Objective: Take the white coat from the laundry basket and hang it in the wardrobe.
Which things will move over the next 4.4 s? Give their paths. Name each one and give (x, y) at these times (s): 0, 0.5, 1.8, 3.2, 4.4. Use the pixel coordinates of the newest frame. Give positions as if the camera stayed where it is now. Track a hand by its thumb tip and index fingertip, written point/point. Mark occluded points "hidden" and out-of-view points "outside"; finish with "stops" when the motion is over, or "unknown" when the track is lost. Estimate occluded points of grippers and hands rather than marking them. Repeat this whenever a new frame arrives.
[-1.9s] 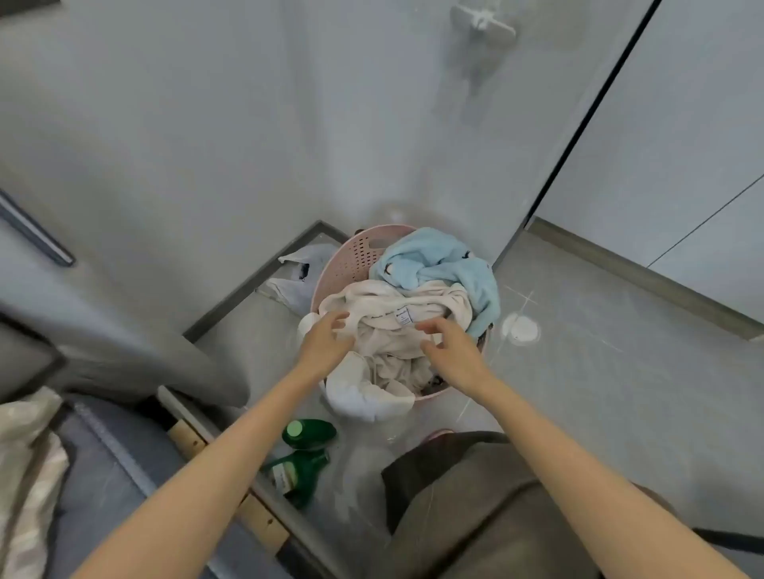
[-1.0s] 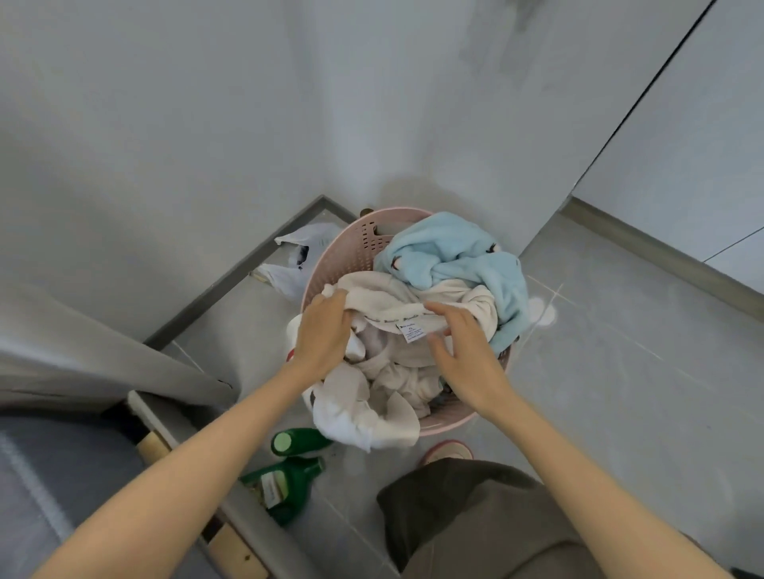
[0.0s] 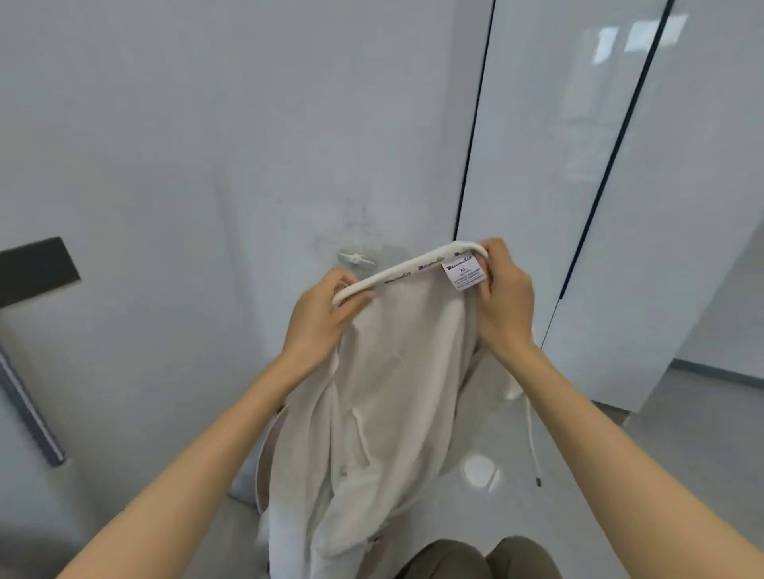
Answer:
white coat with red sleeve stripes: (382, 394) (498, 364) (592, 39) (705, 47) (585, 74)
white wardrobe door with black handle: (668, 227) (668, 227) (668, 227) (668, 227) (743, 12)
left hand: (371, 292)/(361, 296) (489, 188)/(511, 187) outside outside (602, 37)/(599, 41)
right hand: (481, 260)/(469, 258) (579, 261)/(580, 269) outside outside (639, 64)/(646, 56)

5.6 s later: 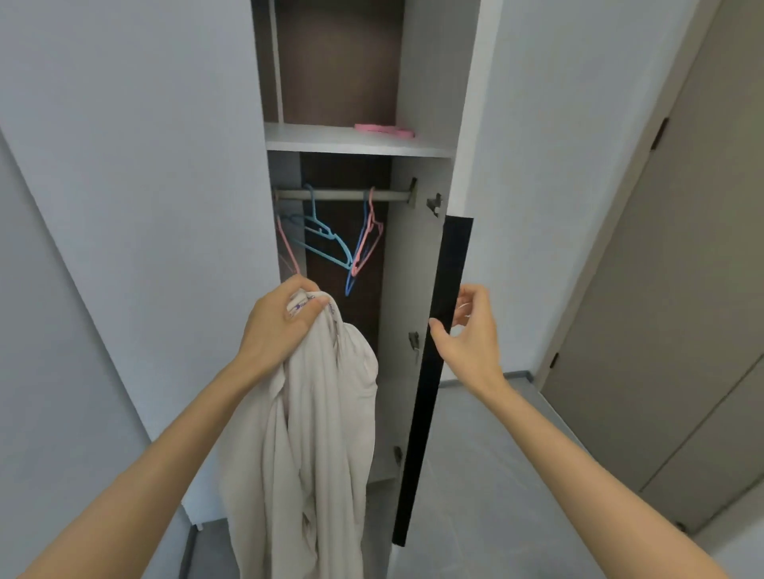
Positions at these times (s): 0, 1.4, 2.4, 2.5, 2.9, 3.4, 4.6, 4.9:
white coat with red sleeve stripes: (304, 442) (290, 405) (237, 322) (242, 314) (249, 303) (247, 309) (252, 426) (273, 473)
white wardrobe door with black handle: (439, 286) (479, 276) stops
pink plastic hanger: (288, 248) (288, 248) (288, 248) (288, 248) (279, 235) (288, 222) (356, 305) (356, 351)
left hand: (324, 296)/(321, 296) (312, 281)/(310, 283) (245, 245)/(243, 247) (247, 242)/(246, 244) (255, 235)/(256, 238) (253, 239)/(253, 242) (270, 302)/(269, 307) (277, 335)/(274, 340)
right hand: (426, 318)/(450, 292) (327, 320)/(325, 318) (295, 259)/(295, 257) (293, 256)/(290, 258) (285, 246)/(278, 248) (300, 239)/(291, 239) (377, 298)/(383, 289) (356, 333)/(355, 333)

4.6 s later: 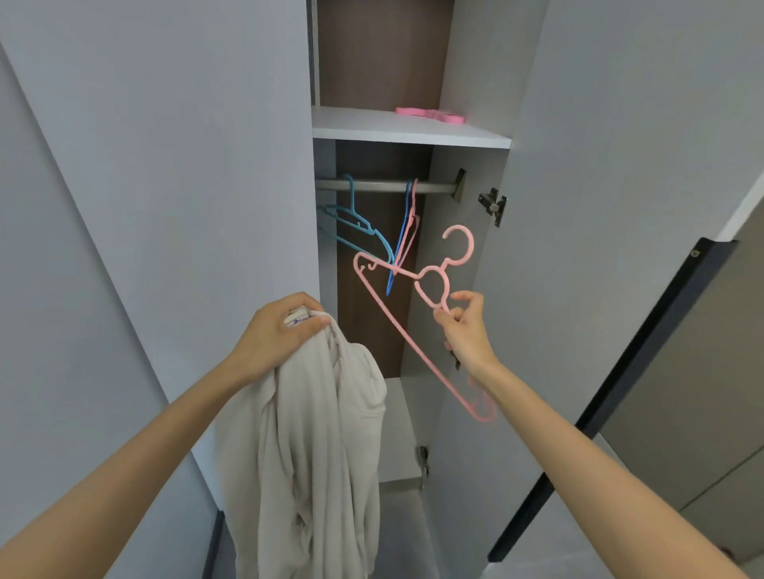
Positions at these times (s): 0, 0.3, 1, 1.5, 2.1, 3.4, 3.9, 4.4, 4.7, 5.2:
white coat with red sleeve stripes: (308, 454) (336, 516) outside outside outside (194, 516) (242, 515) (226, 494) (212, 491) (206, 519)
pink plastic hanger: (424, 320) (442, 387) (407, 447) (333, 549) (303, 519) (285, 491) (257, 445) (269, 436) (257, 439) (235, 432)
left hand: (328, 313)/(325, 318) (338, 354)/(336, 361) (282, 393)/(280, 398) (178, 381)/(180, 385) (204, 367)/(207, 368) (234, 330)/(231, 345) (256, 331)/(255, 342) (283, 329)/(282, 336) (263, 347)/(269, 349) (212, 353)/(234, 351)
right hand: (439, 308)/(446, 299) (421, 350)/(420, 352) (401, 365)/(389, 376) (325, 454)/(326, 485) (310, 428)/(307, 462) (279, 430)/(283, 462) (280, 376)/(278, 408) (287, 362)/(282, 391) (273, 366)/(271, 394) (272, 355)/(262, 389)

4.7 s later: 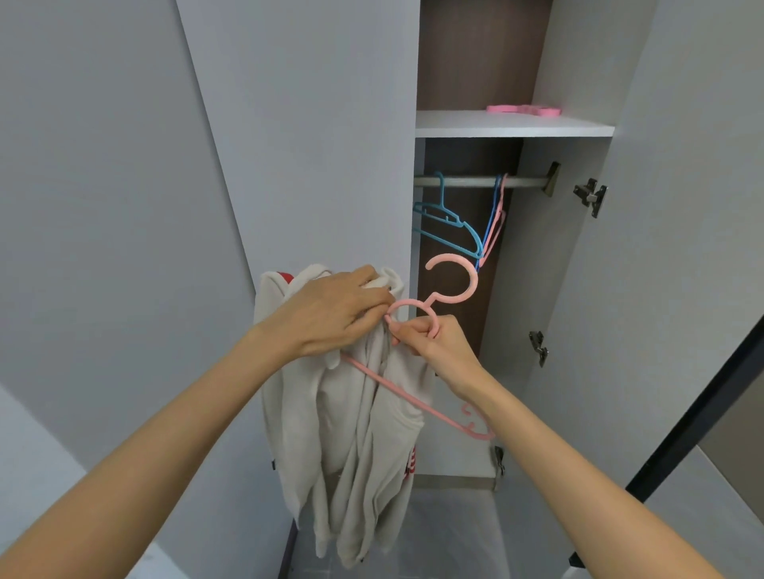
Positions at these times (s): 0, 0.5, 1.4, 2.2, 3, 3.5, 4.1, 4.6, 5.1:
white coat with red sleeve stripes: (346, 412) (339, 435) (317, 395) (357, 429) (380, 410) (398, 411) (405, 423) (434, 406) (446, 404)
pink plastic hanger: (400, 356) (384, 350) (369, 286) (356, 319) (376, 330) (388, 301) (417, 301) (420, 302) (447, 294)
left hand: (387, 304)/(387, 309) (345, 309)/(358, 310) (327, 259)/(335, 256) (322, 294)/(330, 295) (336, 318)/(351, 307) (353, 293)/(367, 277) (382, 278)/(398, 238) (384, 249)/(391, 254) (417, 305)/(390, 280)
right hand: (390, 323)/(389, 345) (392, 312)/(381, 341) (344, 369)/(374, 332) (437, 346)/(438, 348) (433, 278)/(430, 280) (451, 300)/(461, 253) (449, 320)/(451, 315) (444, 321)/(444, 313) (474, 313)/(478, 305)

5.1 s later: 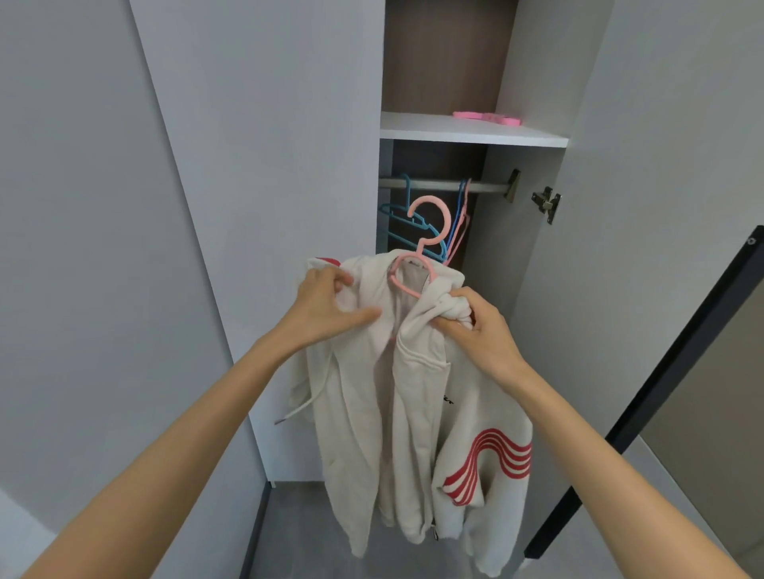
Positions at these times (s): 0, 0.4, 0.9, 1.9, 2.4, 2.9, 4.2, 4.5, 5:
white coat with red sleeve stripes: (403, 406) (408, 430) (398, 432) (387, 407) (391, 428) (422, 437) (502, 311) (501, 316) (508, 358)
pink plastic hanger: (406, 296) (399, 325) (406, 325) (389, 301) (389, 321) (428, 326) (509, 246) (515, 253) (522, 289)
left hand: (376, 307)/(350, 281) (364, 292)/(343, 317) (324, 281)/(337, 291) (352, 268)/(342, 283) (362, 285)/(352, 296) (407, 287)/(401, 291) (498, 229)/(502, 225) (509, 238)/(514, 235) (509, 272)/(512, 268)
right hand: (432, 315)/(435, 307) (430, 335)/(437, 319) (444, 337)/(452, 320) (459, 343)/(461, 304) (443, 367)/(450, 344) (474, 331)/(483, 347) (529, 245)/(535, 256) (534, 247)/(538, 262) (544, 286)/(545, 301)

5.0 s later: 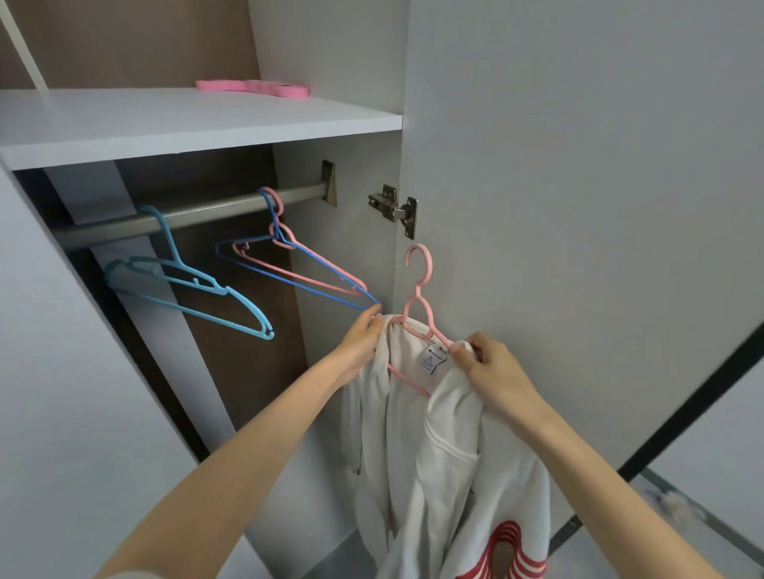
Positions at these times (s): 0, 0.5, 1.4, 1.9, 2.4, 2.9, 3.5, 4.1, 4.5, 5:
white coat with red sleeve stripes: (439, 454) (474, 479) (338, 315) (273, 270) (257, 271) (283, 296) (264, 292) stops
pink plastic hanger: (415, 344) (436, 357) (358, 273) (315, 226) (303, 229) (308, 237) (301, 231) stops
dark blue hanger: (292, 265) (278, 278) (270, 280) (264, 280) (264, 280) (296, 283) (297, 279) (291, 284) (283, 290) (265, 293)
pink plastic hanger: (292, 254) (292, 254) (276, 249) (268, 255) (268, 255) (293, 269) (292, 268) (283, 273) (272, 273) (294, 263)
left hand: (382, 316)/(379, 303) (399, 335)/(377, 310) (318, 265)/(288, 247) (302, 229)/(286, 214) (276, 228)/(275, 219) (302, 260)/(273, 243) (262, 256)/(258, 237) (260, 258)/(261, 248) (270, 247)/(268, 252) (262, 256)/(265, 249)
right hand: (452, 342)/(461, 363) (473, 357)/(486, 380) (390, 277)/(398, 295) (331, 224)/(334, 236) (328, 235)/(333, 244) (327, 247)/(335, 257) (316, 260)/(314, 250) (284, 267)/(277, 276) (274, 278)/(268, 281) (306, 270)/(297, 276)

